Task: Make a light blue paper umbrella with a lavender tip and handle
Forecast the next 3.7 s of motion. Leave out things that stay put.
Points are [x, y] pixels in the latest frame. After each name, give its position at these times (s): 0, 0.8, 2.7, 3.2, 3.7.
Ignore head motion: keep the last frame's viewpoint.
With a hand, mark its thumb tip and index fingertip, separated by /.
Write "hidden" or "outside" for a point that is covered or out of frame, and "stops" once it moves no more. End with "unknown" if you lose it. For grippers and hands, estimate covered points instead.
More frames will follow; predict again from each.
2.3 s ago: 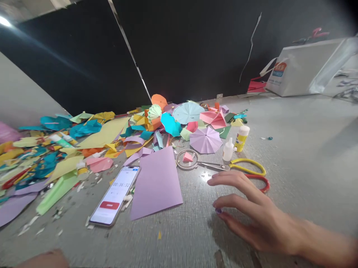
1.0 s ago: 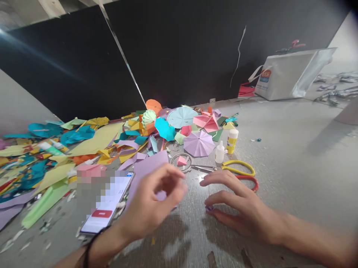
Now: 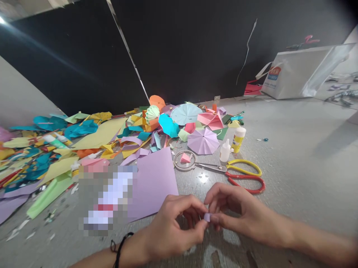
small rolled lavender paper strip: [207, 217] [208, 222] [208, 202] [202, 191] [203, 192]
translucent liquid glue bottle: [225, 151] [225, 151] [225, 151] [226, 151] [233, 147]
left hand: [206, 224]/[207, 220] [208, 231]/[212, 230] [207, 205]/[208, 201] [205, 195]/[203, 194] [205, 196]/[204, 195]

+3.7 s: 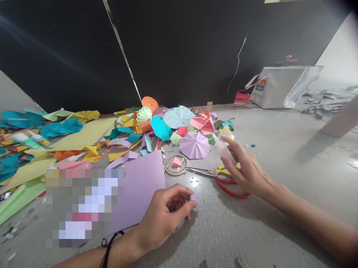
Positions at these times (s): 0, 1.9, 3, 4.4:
small rolled lavender paper strip: [193, 198] hidden [178, 242] [192, 210]
translucent liquid glue bottle: [223, 152] [224, 173] [229, 166] [229, 189]
right hand: [222, 157]/[219, 143] [214, 177]/[218, 176] [223, 154]/[227, 163] [220, 185]/[216, 189]

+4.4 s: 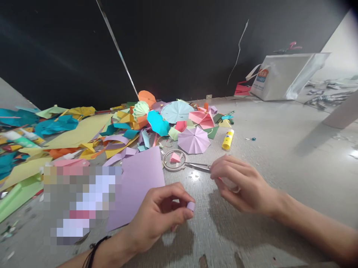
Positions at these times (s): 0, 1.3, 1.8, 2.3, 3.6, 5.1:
small rolled lavender paper strip: [191, 206] hidden hidden hidden [198, 208] [197, 204]
translucent liquid glue bottle: [229, 184] [222, 205] [224, 206] [235, 178] [223, 198] [230, 208]
right hand: [219, 181]/[216, 184] [213, 199]/[208, 207] [213, 200]/[207, 205] [222, 172]/[226, 175] [205, 200]/[236, 205] [211, 207]/[229, 216]

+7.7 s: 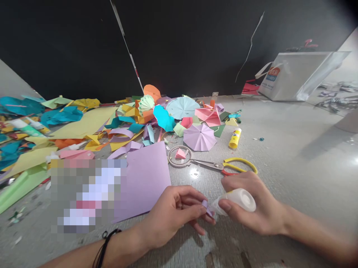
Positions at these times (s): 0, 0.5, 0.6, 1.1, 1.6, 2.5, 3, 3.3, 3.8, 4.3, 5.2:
translucent liquid glue bottle: [235, 202] [237, 195] [241, 196] [238, 200] [240, 201] [243, 197] [239, 201] [237, 203] [239, 205] [239, 194] [239, 177]
right hand: [215, 201]/[245, 208] [220, 193]/[244, 210] [222, 192]/[247, 209] [219, 194]/[242, 212] [221, 194]/[244, 218] [222, 191]/[245, 210] unknown

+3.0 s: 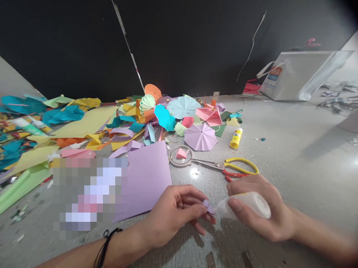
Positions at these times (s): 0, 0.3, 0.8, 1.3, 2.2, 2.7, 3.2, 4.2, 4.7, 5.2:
translucent liquid glue bottle: [241, 201] [239, 203] [241, 205] [241, 194] [241, 177] [248, 171] [218, 176] [212, 177] [213, 177] [223, 169]

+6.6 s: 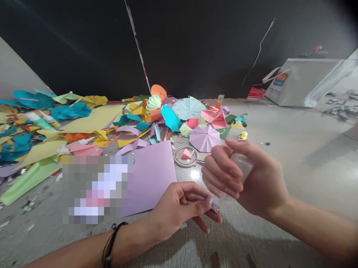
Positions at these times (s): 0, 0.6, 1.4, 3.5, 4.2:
translucent liquid glue bottle: [237, 171] [229, 175] [225, 156] [224, 149] [224, 149]
left hand: [216, 203]/[212, 202] [216, 206]/[214, 204] [216, 208]/[214, 205] [220, 218]/[211, 208] [217, 214]/[210, 207]
right hand: [224, 139]/[249, 178] [219, 146]/[234, 185] [228, 157]/[228, 156] unknown

